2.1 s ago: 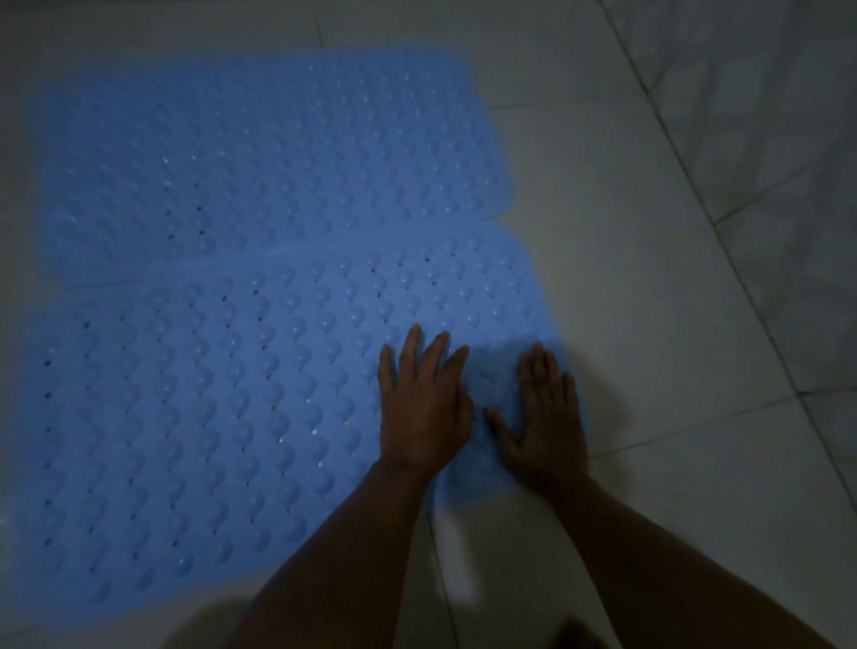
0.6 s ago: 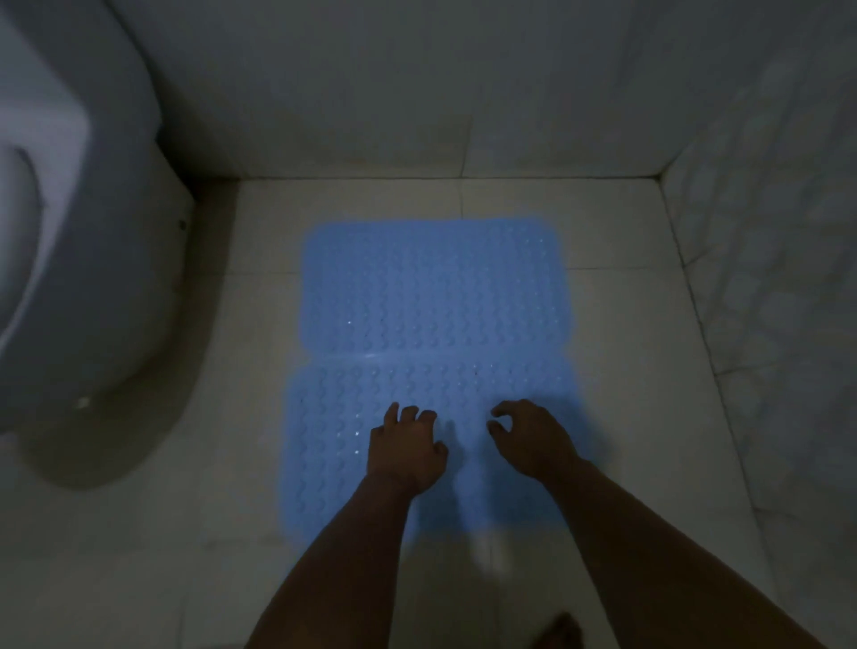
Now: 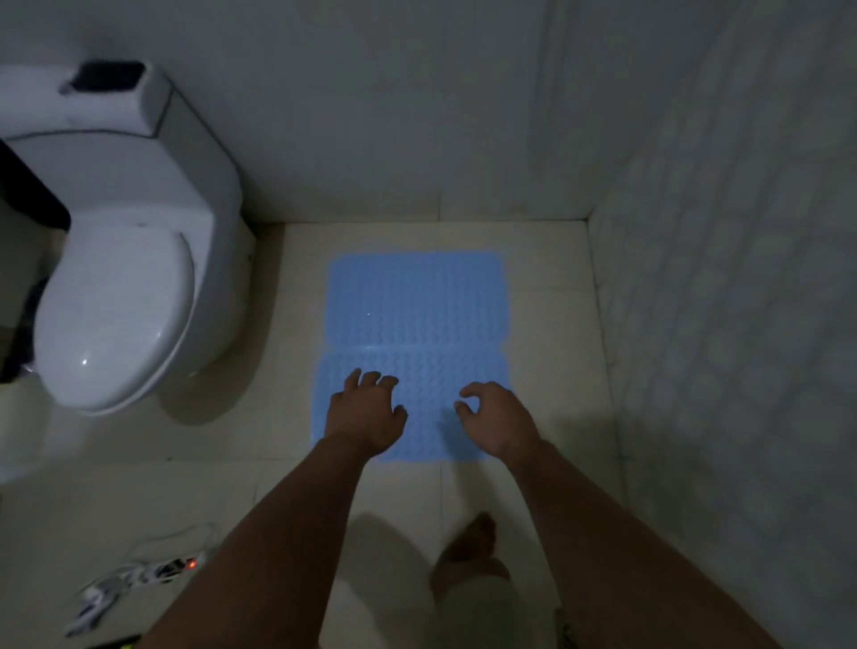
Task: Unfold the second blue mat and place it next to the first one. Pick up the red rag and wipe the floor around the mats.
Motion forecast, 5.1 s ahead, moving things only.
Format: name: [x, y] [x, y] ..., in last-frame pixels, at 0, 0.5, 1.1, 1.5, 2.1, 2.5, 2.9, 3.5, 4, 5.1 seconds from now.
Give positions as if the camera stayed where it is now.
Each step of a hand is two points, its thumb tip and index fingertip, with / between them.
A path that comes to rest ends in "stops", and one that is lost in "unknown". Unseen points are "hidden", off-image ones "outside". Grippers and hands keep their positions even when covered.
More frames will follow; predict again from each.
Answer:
red rag with black trim: hidden hidden hidden hidden hidden hidden hidden hidden outside [195, 299]
left hand: [401, 405]/[391, 374] [419, 398]/[400, 351] [39, 399]/[23, 353] unknown
right hand: [456, 404]/[460, 394] [481, 392]/[484, 371] [181, 343]/[209, 308] outside unknown

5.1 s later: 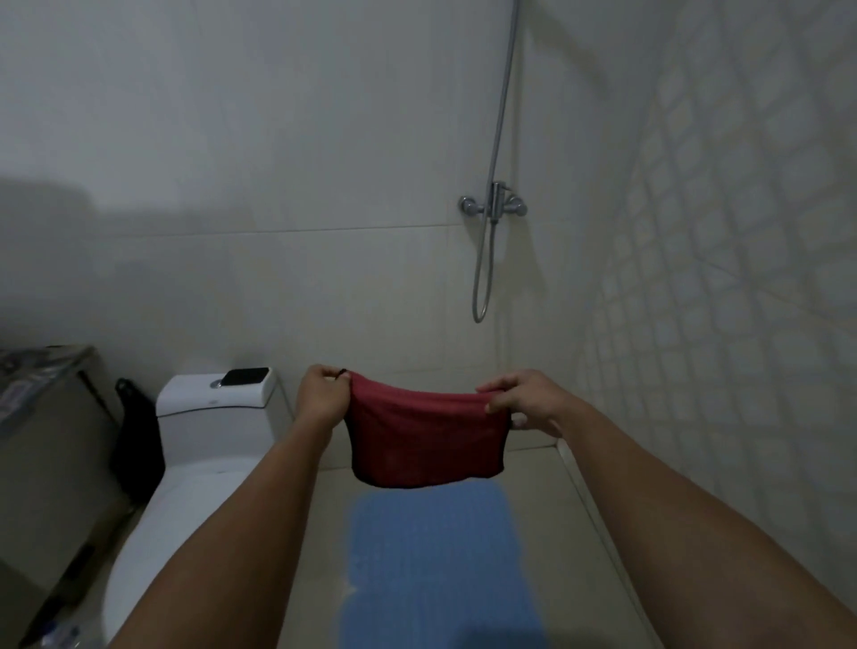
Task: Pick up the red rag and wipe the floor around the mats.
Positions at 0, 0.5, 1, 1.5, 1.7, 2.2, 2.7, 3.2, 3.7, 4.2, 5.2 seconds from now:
red rag with black trim: [426, 435] [464, 447] [461, 416] [515, 404] [536, 403] [538, 397] [448, 430] [357, 433] [366, 483] [358, 562] outside
left hand: [343, 374]/[343, 376] [391, 437]/[395, 417] [365, 395]/[369, 409] [500, 366]/[499, 340] [522, 357]/[510, 341] [517, 400]/[525, 399] [427, 422]/[406, 414] [326, 407]/[317, 387] [295, 510]/[292, 502] [310, 612]/[302, 607] outside
right hand: [486, 412]/[477, 395] [539, 434]/[525, 424] [526, 403]/[497, 407] [515, 358]/[513, 325] [536, 357]/[532, 341] [535, 357]/[536, 358] [468, 389]/[468, 391] [360, 416]/[355, 423] [363, 469]/[362, 477] [354, 529]/[352, 551] outside

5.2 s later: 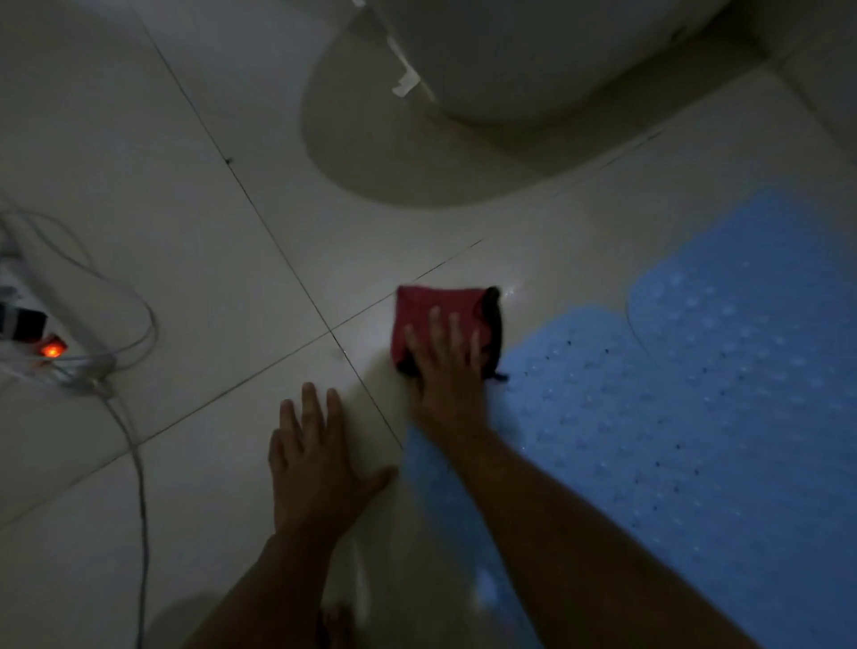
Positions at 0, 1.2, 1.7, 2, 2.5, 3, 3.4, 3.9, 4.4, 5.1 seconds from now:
red rag with black trim: [445, 327] [483, 326] [612, 222] [658, 204] [707, 173] [762, 158] outside outside outside outside
left hand: [396, 465]/[324, 391] [393, 411]/[383, 373] [581, 334]/[562, 279] [640, 296]/[631, 241] [703, 261]/[685, 212] [706, 266]/[683, 219] [704, 266]/[682, 220] [710, 264]/[685, 217] [734, 260]/[721, 206] [809, 369]/[813, 319]
right hand: [409, 374]/[413, 328] [459, 380]/[461, 328] [562, 242]/[592, 209] [607, 217]/[637, 191] [660, 186]/[686, 159] [711, 169]/[733, 146] [840, 220]/outside outside [850, 271]/outside outside

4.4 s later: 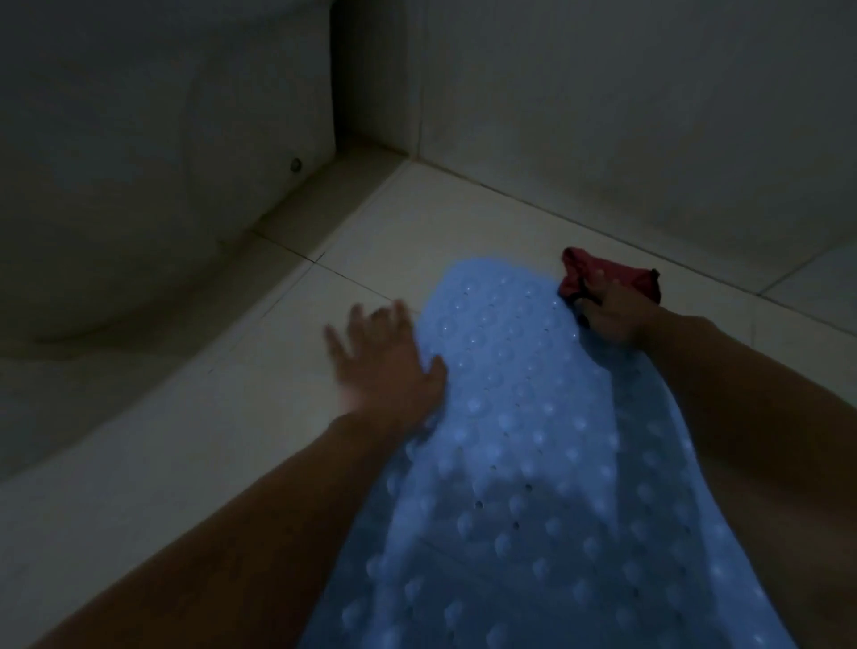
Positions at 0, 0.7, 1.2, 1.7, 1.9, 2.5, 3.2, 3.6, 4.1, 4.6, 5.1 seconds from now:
red rag with black trim: [608, 284] [639, 293] outside outside outside outside outside hidden outside outside outside
left hand: [439, 353]/[397, 302] [591, 432]/[565, 369] [599, 431]/[571, 366] [593, 434]/[565, 370] [605, 433]/[571, 369] [631, 463]/[589, 381] outside outside outside outside outside
right hand: [575, 298]/[582, 270] [617, 312]/[608, 270] [838, 395]/outside outside outside outside outside unknown

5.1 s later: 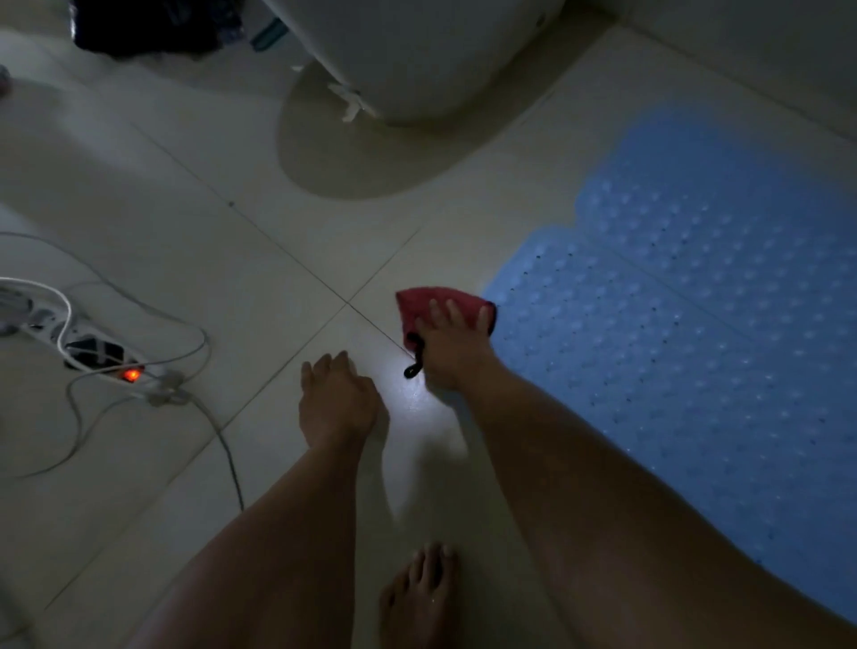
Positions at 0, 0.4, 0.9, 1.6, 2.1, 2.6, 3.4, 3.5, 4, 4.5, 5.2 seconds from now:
red rag with black trim: [443, 317] [430, 349] [516, 224] [549, 197] hidden hidden hidden hidden hidden hidden hidden
left hand: [358, 376]/[339, 352] [359, 375]/[342, 348] [486, 317]/[467, 282] [502, 276]/[479, 234] unknown
right hand: [425, 360]/[419, 313] [424, 390]/[409, 353] [492, 248]/[502, 223] [579, 182]/[564, 190] unknown

